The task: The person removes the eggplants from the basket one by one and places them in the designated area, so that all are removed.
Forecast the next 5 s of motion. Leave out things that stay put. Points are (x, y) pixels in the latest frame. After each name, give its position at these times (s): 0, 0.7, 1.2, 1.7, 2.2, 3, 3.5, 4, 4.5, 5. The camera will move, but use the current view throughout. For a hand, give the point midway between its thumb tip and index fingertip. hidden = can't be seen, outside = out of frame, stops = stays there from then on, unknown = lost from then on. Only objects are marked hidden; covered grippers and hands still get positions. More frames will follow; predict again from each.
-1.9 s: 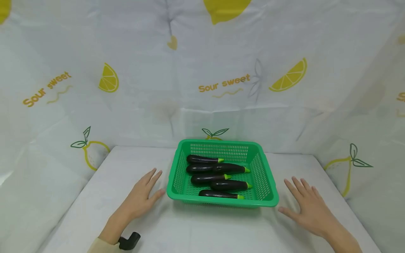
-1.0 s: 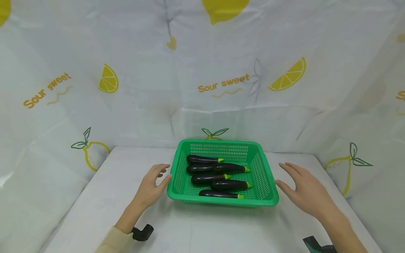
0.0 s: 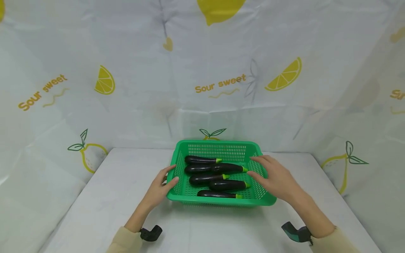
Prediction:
dark purple eggplant: (228, 186) (228, 186) (228, 186) (228, 186) (225, 184) (226, 184) (227, 181) (229, 181) (233, 179) (240, 174)
right hand: (256, 167) (240, 170) (234, 175) (230, 179) (226, 182) (224, 185) (226, 182) (228, 182) (231, 180) (240, 175)

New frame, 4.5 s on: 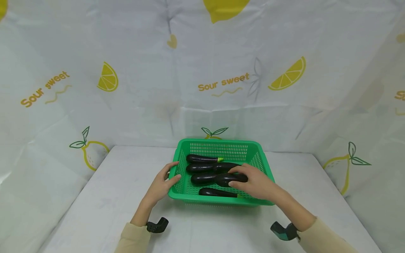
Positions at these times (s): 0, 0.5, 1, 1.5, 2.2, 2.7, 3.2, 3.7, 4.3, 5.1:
dark purple eggplant: (235, 179) (243, 174) (256, 164) (265, 156) (279, 151) (287, 155) (286, 164) (283, 171) (283, 172) (280, 173)
right hand: (234, 179) (243, 175) (257, 165) (267, 159) (282, 152) (290, 156) (289, 165) (286, 173) (286, 172) (288, 159)

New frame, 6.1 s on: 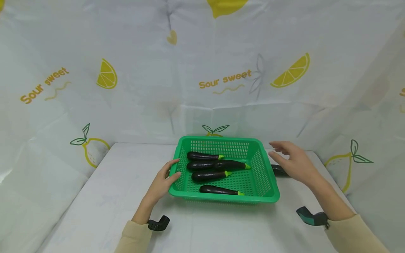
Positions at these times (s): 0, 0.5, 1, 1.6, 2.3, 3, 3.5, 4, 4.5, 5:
dark purple eggplant: (230, 165) (230, 165) (230, 165) (230, 165) (230, 165) (230, 165) (227, 164) (227, 163) (226, 160) (228, 157)
right hand: (276, 149) (266, 149) (255, 146) (241, 144) (230, 149) (226, 158) (226, 163) (225, 163) (224, 159) (224, 157)

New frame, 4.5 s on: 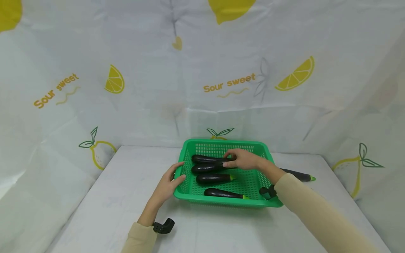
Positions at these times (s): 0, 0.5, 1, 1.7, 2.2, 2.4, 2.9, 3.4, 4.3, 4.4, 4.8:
dark purple eggplant: (231, 162) (232, 160) (235, 159) (244, 158) (254, 158) (259, 158) (269, 159) (281, 162) (295, 169) (296, 170) (295, 174)
right hand: (228, 162) (229, 159) (233, 158) (244, 157) (254, 156) (259, 157) (270, 160) (282, 162) (297, 169) (297, 170) (296, 176)

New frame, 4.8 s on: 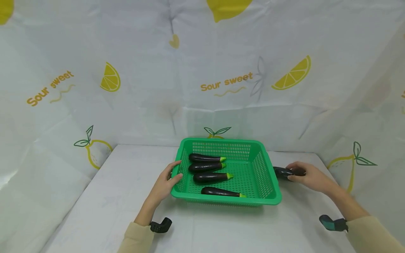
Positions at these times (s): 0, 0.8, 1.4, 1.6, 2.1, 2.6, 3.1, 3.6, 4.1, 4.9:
dark purple eggplant: (291, 173) (293, 181) (293, 182) (293, 183) (299, 188) stops
right hand: (292, 175) (290, 183) (291, 185) (290, 184) (288, 177) (284, 173) (274, 170) (257, 169) (242, 171) (228, 179)

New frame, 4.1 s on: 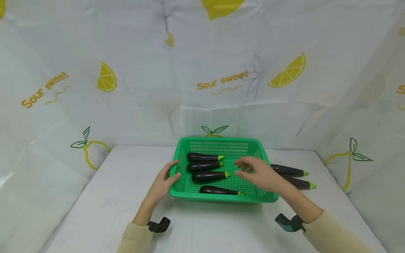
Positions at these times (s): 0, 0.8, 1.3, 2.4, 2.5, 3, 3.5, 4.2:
dark purple eggplant: (219, 190) (219, 190) (219, 190) (219, 190) (218, 190) (219, 190) (221, 188) (226, 181)
right hand: (240, 170) (226, 178) (222, 182) (218, 189) (217, 191) (218, 192) (221, 186) (225, 179)

